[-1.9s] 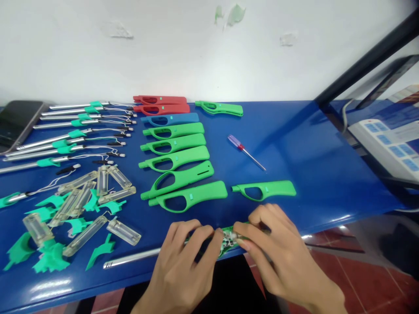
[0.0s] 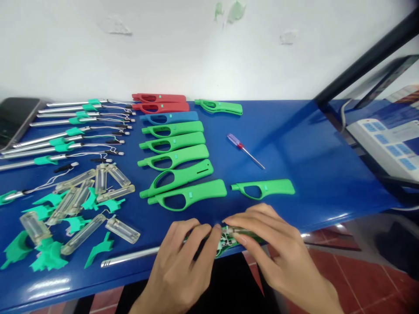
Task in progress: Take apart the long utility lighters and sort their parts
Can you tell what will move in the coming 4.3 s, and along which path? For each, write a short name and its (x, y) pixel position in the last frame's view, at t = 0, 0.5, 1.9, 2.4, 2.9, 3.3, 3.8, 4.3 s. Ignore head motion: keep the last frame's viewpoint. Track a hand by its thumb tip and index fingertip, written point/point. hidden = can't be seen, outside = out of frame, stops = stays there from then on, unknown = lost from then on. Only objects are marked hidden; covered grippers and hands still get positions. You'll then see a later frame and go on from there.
left hand: (207, 240)/(218, 232) (208, 241)/(220, 232) (204, 248)/(220, 234) (213, 245)/(221, 233) (208, 245)/(221, 234) (207, 244)/(221, 235) (200, 245)/(211, 231) (202, 257)/(215, 242)
right hand: (239, 235)/(226, 226) (241, 234)/(229, 229) (240, 237)/(232, 236) (240, 234)/(238, 235) (237, 238)/(235, 235) (235, 240)/(232, 232) (241, 234)/(234, 223) (240, 233)/(233, 222)

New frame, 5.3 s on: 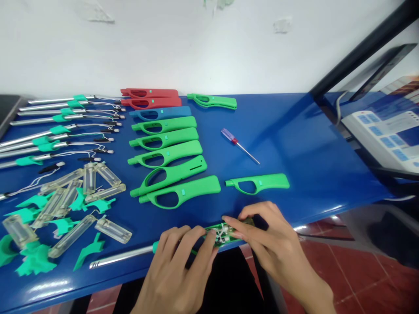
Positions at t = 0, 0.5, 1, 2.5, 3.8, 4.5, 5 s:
green long utility lighter with metal nozzle: (212, 236) (211, 236) (210, 231) (188, 236) (186, 234) (193, 236) (193, 235)
left hand: (198, 256)/(211, 246) (194, 250)/(220, 238) (192, 242)/(219, 231) (163, 240)/(179, 230) stops
right hand: (244, 227)/(225, 217) (242, 227)/(226, 218) (242, 224)/(236, 225) (201, 238)/(189, 234) (194, 233)/(181, 235) (249, 211)/(239, 198) (280, 200)/(275, 187)

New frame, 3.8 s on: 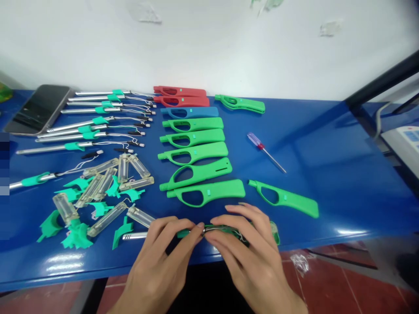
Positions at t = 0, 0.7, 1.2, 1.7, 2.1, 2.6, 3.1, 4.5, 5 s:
green long utility lighter with metal nozzle: (211, 233) (215, 236) (216, 235) (213, 239) (212, 238) (214, 238) (214, 234) (221, 246) (221, 245)
green lighter casing half: (285, 199) (285, 199) (286, 198) (246, 238) (240, 236) (240, 236) (240, 234) (252, 246) (251, 245)
left hand: (183, 238)/(202, 228) (182, 239)/(203, 228) (184, 237)/(204, 226) (185, 237)/(203, 219) (184, 238)/(204, 221) (186, 238)/(206, 229) (177, 239)/(204, 228) (174, 245)/(213, 223) (185, 248)/(213, 222)
right hand: (220, 233)/(208, 234) (278, 220)/(269, 205) (308, 213)/(305, 199) (286, 249)/(272, 233) (276, 245)/(259, 230) (274, 241)/(254, 231) (273, 241)/(252, 231) (280, 258)/(266, 233) (276, 257)/(261, 232)

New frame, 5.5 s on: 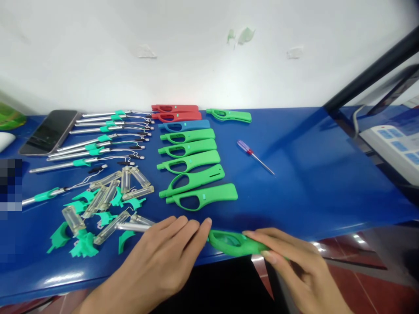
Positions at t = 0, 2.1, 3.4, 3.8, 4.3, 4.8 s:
green long utility lighter with metal nozzle: (215, 241) (211, 260) (210, 231) stops
green lighter casing half: (242, 244) (240, 259) hidden hidden hidden hidden
small screwdriver with purple and red handle: (253, 155) (253, 155) (253, 155) (250, 155) (256, 158) (342, 202)
right hand: (263, 250)/(246, 236) (259, 264)/(246, 248) (286, 183)/(281, 170) (257, 164)/(253, 150) (266, 159)/(253, 148) (322, 207)/(380, 159)

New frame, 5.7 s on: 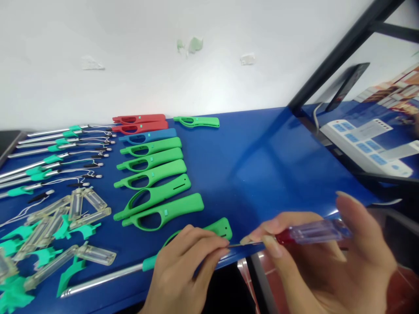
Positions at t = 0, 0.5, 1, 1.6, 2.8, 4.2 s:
small screwdriver with purple and red handle: (285, 237) (286, 241) (268, 236) (251, 232) (231, 236) (226, 234)
left hand: (217, 247)/(229, 250) (221, 245)/(232, 246) (224, 225)/(232, 228) (226, 229)/(230, 216) (227, 232)/(228, 218) (227, 233)/(229, 217)
right hand: (269, 236)/(342, 197) (271, 243)/(345, 207) unknown

